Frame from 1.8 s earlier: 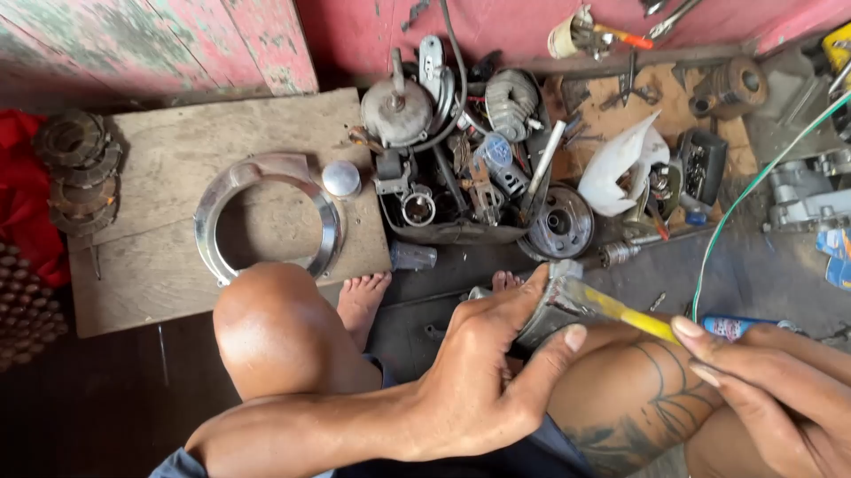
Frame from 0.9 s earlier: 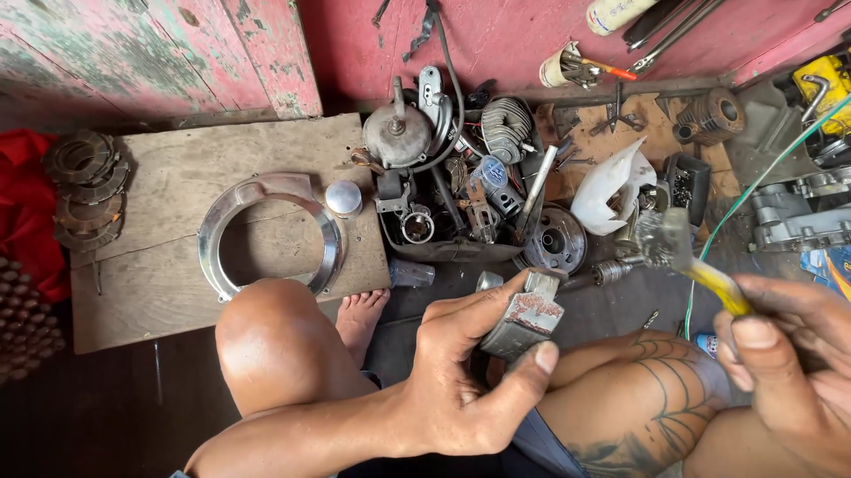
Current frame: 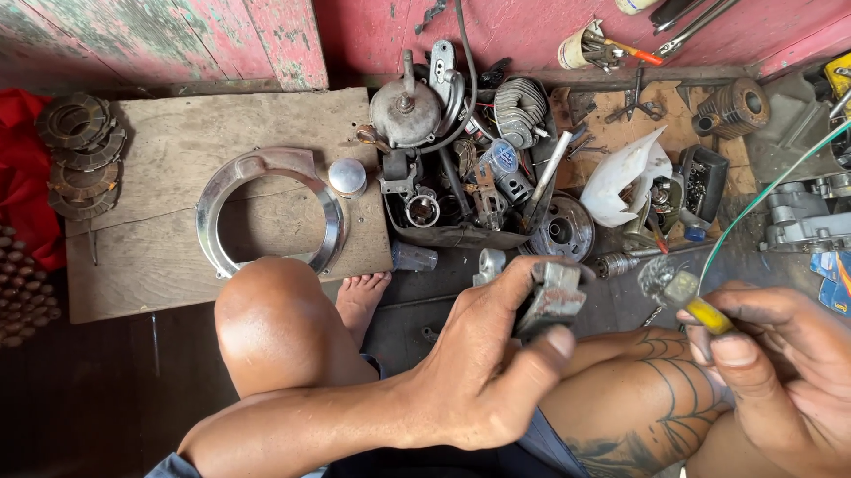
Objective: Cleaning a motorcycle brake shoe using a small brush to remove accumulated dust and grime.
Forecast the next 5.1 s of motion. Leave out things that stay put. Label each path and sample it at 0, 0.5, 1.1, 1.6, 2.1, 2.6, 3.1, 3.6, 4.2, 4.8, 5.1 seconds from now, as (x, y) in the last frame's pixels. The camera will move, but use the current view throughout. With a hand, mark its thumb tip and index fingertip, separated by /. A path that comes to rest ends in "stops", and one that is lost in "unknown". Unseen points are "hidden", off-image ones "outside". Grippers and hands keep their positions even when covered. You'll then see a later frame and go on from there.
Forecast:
grey metal brake shoe: (545, 303) (549, 294) (548, 297) (561, 313) (555, 306) (560, 303) (557, 307) (555, 300) (567, 291) (567, 288) (568, 283)
small yellow-handled wire brush: (709, 316) (632, 325) (622, 320) (635, 314) (634, 309) (640, 305) (633, 319) (635, 327) (626, 290) (625, 296) (601, 313)
left hand: (556, 319)/(580, 286) (578, 323)/(583, 268) (587, 323)/(584, 263) (603, 335)/(590, 316) (590, 329)/(587, 270) (597, 329)/(589, 274) (594, 328)/(592, 296) (592, 332)/(586, 273) (601, 313)/(596, 287) (601, 312)/(605, 261) (608, 318)/(608, 267)
right hand: (728, 346)/(717, 311) (661, 342)/(643, 316) (642, 338)/(646, 328) (658, 334)/(658, 331) (654, 341)/(656, 339) (661, 326)/(665, 324) (651, 346)/(652, 339) (658, 347)/(664, 339) (639, 323)/(644, 315) (647, 318)/(651, 317) (626, 331)/(637, 335)

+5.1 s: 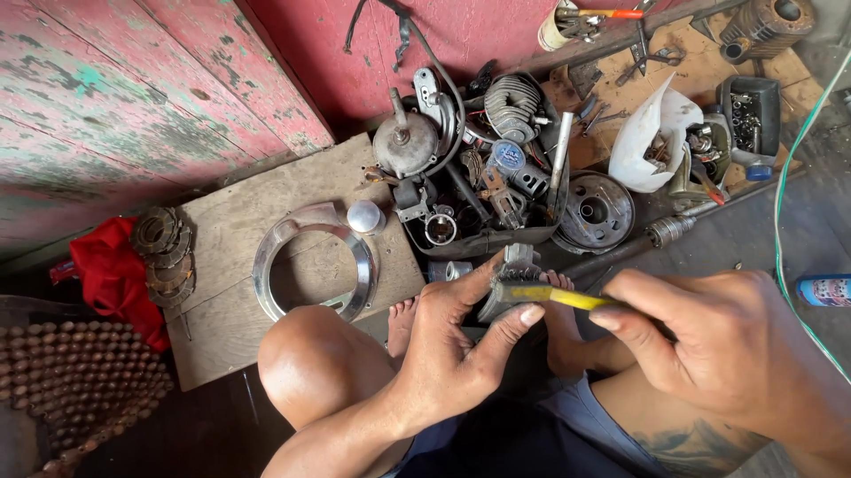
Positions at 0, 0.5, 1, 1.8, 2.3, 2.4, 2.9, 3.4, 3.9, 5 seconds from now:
grey metal brake shoe: (505, 284) (513, 286) (505, 284) (517, 293) (527, 301) (514, 291) (501, 287) (504, 291) (508, 291) (463, 312)
small yellow-handled wire brush: (580, 300) (602, 280) (607, 279) (607, 287) (610, 282) (612, 282) (612, 292) (620, 286) (622, 288) (608, 260)
left hand: (541, 310)/(545, 260) (547, 299)/(542, 284) (539, 300)/(536, 270) (552, 312)/(547, 291) (561, 322)/(554, 311) (550, 311)/(544, 299) (533, 304)/(530, 259) (535, 305)/(538, 288) (537, 307)/(536, 257) (481, 337)/(508, 308)
right hand: (605, 314)/(622, 314) (628, 298)/(639, 291) (636, 298)/(646, 293) (630, 305)/(649, 302) (634, 300)/(655, 303) (637, 300)/(649, 296) (634, 309)/(648, 307) (643, 303)/(668, 313) (646, 306)/(682, 316) (638, 304)/(600, 236)

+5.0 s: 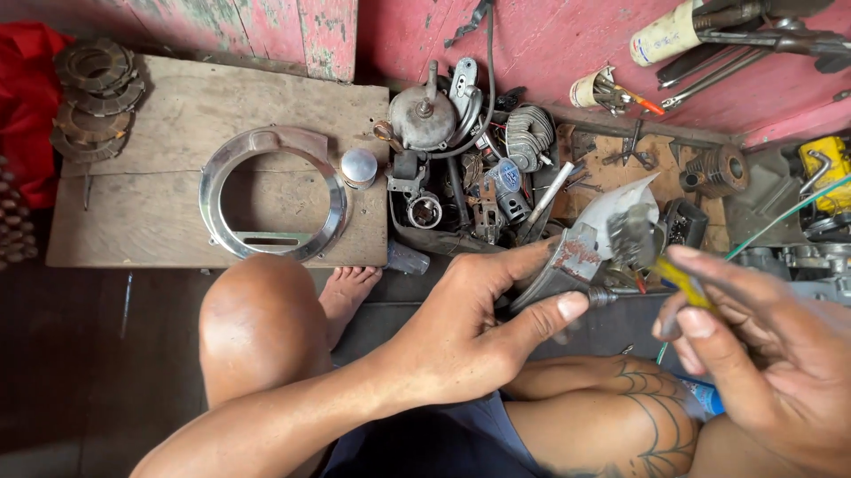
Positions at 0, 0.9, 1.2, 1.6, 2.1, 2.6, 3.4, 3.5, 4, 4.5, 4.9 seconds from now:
grey metal brake shoe: (556, 272) (518, 310) (522, 312) (539, 288) (546, 258) (552, 259) (567, 240) (573, 236) (573, 244) (566, 243) (573, 245)
small yellow-handled wire brush: (678, 279) (616, 315) (638, 325) (674, 342) (667, 310) (654, 291) (665, 267) (689, 268) (681, 285) (683, 278) (656, 264)
left hand: (583, 300)/(599, 284) (551, 328)/(528, 327) (561, 341)/(542, 343) (572, 307)/(592, 277) (585, 270)/(589, 260) (585, 268)/(588, 257) (598, 247)/(606, 226) (606, 243)/(612, 226) (607, 255)/(608, 229) (600, 253)/(607, 233) (606, 257)/(599, 257)
right hand: (689, 324)/(681, 255) (649, 349)/(574, 289) (660, 364)/(587, 285) (720, 397)/(631, 313) (703, 353)/(633, 285) (706, 332)/(622, 267) (713, 300)/(622, 236) (735, 296)/(651, 234) (737, 318)/(647, 252) (723, 297)/(647, 242) (688, 305)/(618, 230)

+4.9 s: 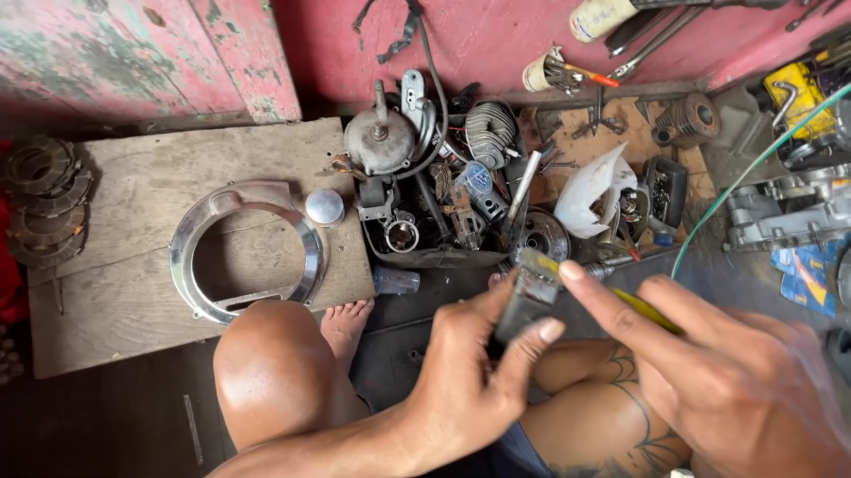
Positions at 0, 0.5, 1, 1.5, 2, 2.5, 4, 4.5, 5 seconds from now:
grey metal brake shoe: (524, 307) (519, 314) (526, 306) (523, 306) (530, 310) (529, 308) (514, 301) (528, 323) (536, 324)
small yellow-handled wire brush: (617, 296) (608, 307) (616, 294) (603, 293) (610, 302) (619, 303) (700, 277) (607, 306) (606, 309)
left hand: (556, 320)/(553, 311) (554, 327)/(535, 334) (559, 321)/(560, 298) (556, 318)/(553, 307) (563, 324)/(561, 300) (562, 325)/(563, 280) (545, 324)/(538, 268) (569, 336)/(544, 344) (570, 340)/(548, 348)
right hand: (657, 330)/(571, 271) (662, 324)/(562, 288) (666, 324)/(571, 269) (651, 334)/(558, 275) (663, 340)/(569, 284) (675, 328)/(575, 283) (745, 292)/(678, 247) (662, 332)/(566, 292) (663, 357)/(567, 293)

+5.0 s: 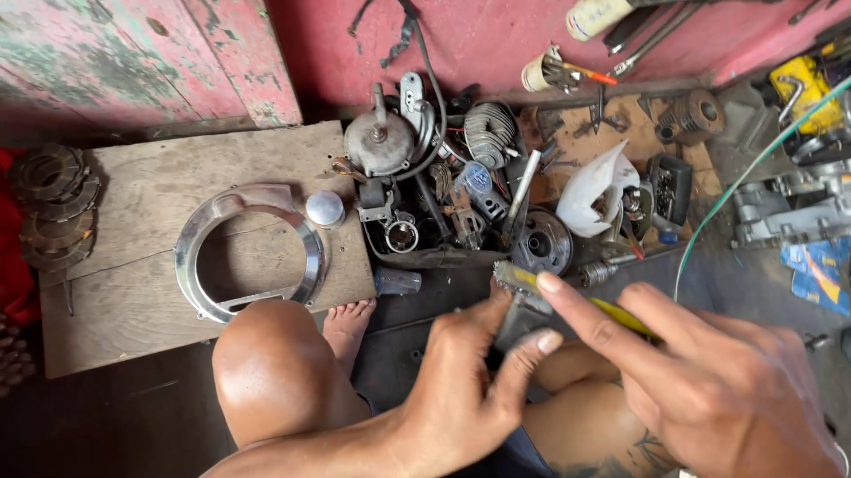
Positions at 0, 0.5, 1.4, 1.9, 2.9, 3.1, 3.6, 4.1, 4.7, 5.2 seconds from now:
grey metal brake shoe: (521, 319) (521, 309) (516, 313) (506, 311) (516, 308) (506, 304) (574, 361) (505, 327) (524, 333) (520, 316)
small yellow-handled wire brush: (594, 304) (593, 287) (627, 316) (644, 309) (620, 314) (663, 293) (729, 326) (630, 344) (614, 358) (608, 341)
left hand: (554, 334)/(533, 342) (552, 325)/(544, 317) (550, 329)/(550, 292) (538, 328)/(545, 280) (548, 325)/(549, 287) (542, 325)/(535, 305) (618, 408)/(606, 344) (528, 356)/(514, 319) (535, 353)/(537, 322) (527, 337)/(537, 319)
right hand: (653, 352)/(554, 288) (648, 333)/(551, 269) (680, 336)/(577, 292) (704, 322)/(600, 282) (668, 344)/(575, 295) (672, 306)/(631, 263) (727, 352)/(687, 304) (602, 354)/(616, 336) (583, 365)/(608, 352) (577, 352)/(596, 340)

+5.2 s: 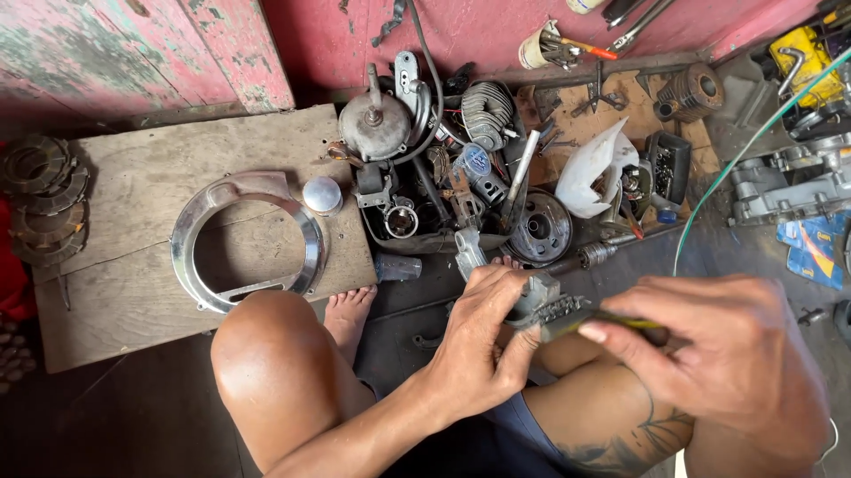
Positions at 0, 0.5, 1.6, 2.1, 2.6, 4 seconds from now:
grey metal brake shoe: (529, 297) (535, 302) (519, 292) (521, 294) (518, 289) (510, 291)
small yellow-handled wire brush: (618, 320) (612, 333) (603, 314) (624, 299) (627, 290) (623, 303)
left hand: (538, 318)/(546, 300) (538, 322)/(549, 309) (525, 316)/(524, 314) (540, 313)/(519, 319) (540, 314)/(522, 310) (534, 314)/(525, 304)
right hand: (588, 331)/(606, 319) (578, 347)/(596, 329) (571, 320)/(583, 317) (588, 303)/(602, 308) (593, 296)/(605, 293) (586, 305)/(594, 303)

